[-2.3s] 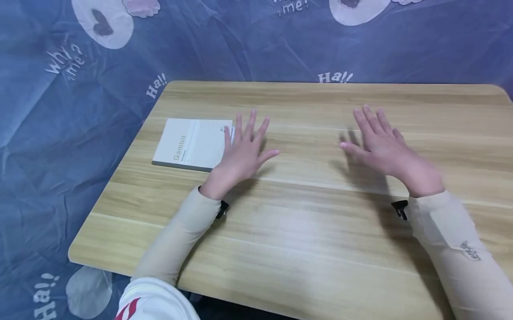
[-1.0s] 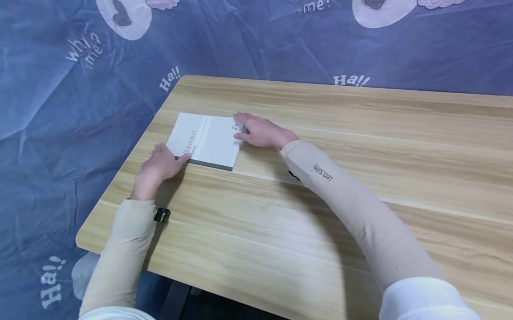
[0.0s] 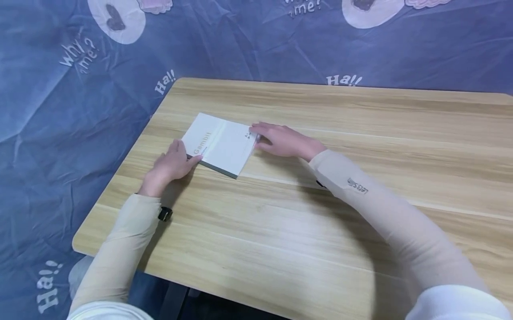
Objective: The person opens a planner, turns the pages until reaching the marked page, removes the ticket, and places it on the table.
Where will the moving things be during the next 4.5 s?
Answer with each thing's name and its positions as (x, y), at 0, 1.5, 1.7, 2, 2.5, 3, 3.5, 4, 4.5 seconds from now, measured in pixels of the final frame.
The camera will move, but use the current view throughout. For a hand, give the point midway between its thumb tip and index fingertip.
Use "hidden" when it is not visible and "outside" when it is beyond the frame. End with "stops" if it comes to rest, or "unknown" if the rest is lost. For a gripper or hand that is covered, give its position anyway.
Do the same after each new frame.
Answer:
white Gambit notebook: (219, 145) (286, 155) (295, 156) (303, 159) (323, 163) stops
left hand: (191, 147) (261, 139) (273, 137) (287, 136) (310, 137) (312, 137) (305, 155) (304, 190) (304, 207)
right hand: (256, 137) (327, 185) (334, 193) (341, 203) (355, 216) (356, 216) (352, 180) (354, 139) (356, 135)

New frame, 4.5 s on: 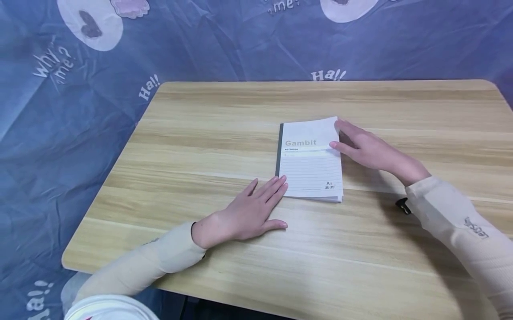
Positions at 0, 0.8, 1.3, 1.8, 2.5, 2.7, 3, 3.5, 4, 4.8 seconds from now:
white Gambit notebook: (309, 160) (304, 161) (287, 155) (277, 155) (279, 156) stops
left hand: (293, 206) (305, 214) (284, 173) (267, 168) (261, 172) unknown
right hand: (340, 131) (304, 127) (286, 161) (309, 178) (328, 180) (330, 178) (331, 155) (336, 136) (331, 127) (282, 150)

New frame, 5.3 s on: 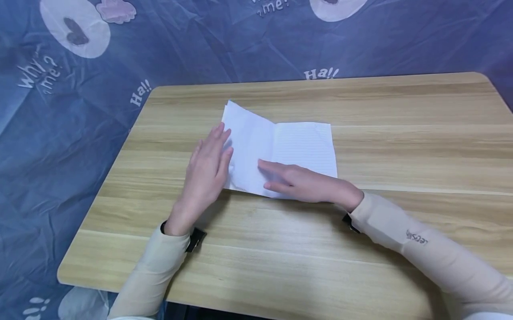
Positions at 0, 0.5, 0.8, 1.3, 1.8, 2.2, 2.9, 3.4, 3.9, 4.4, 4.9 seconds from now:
left hand: (234, 139) (245, 170) unknown
right hand: (266, 174) (264, 192) (265, 192) (282, 170) (306, 136) (312, 126) (318, 126) (330, 128) (335, 144) (333, 149) (303, 145)

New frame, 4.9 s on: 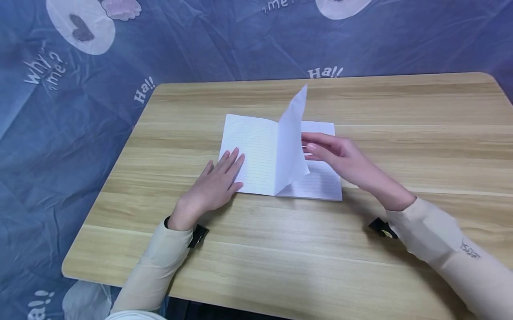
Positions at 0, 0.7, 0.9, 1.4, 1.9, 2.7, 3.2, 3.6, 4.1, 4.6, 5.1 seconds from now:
left hand: (247, 169) (225, 133) (236, 139) (250, 169) unknown
right hand: (309, 141) (276, 167) (271, 175) (269, 186) (277, 173) (303, 126) (311, 124) (324, 120) (337, 125) (340, 143) (336, 141)

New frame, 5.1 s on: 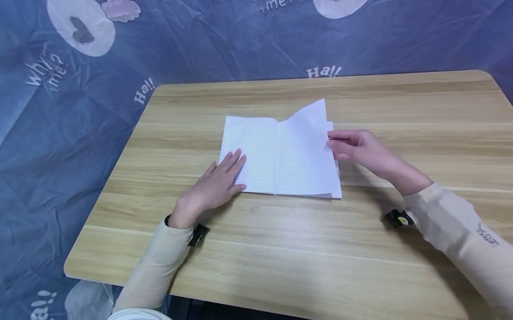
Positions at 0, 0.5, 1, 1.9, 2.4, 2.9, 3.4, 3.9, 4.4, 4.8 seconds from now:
right hand: (334, 139) (308, 132) (287, 145) (269, 176) (279, 165) (297, 142) (310, 124) (320, 121) (334, 121) (338, 132)

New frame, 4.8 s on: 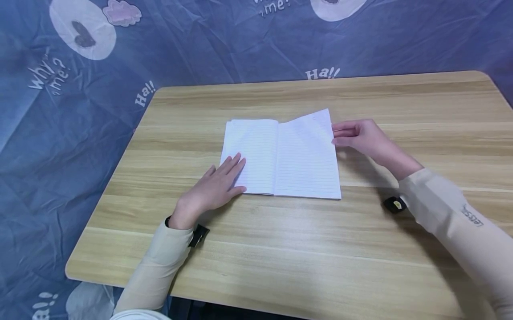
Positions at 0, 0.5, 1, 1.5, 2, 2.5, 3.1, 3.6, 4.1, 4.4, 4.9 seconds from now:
right hand: (337, 133) (337, 140) (337, 145) (321, 139) (297, 140) (281, 152) (269, 177) (267, 180) (284, 159) (304, 138) (318, 126)

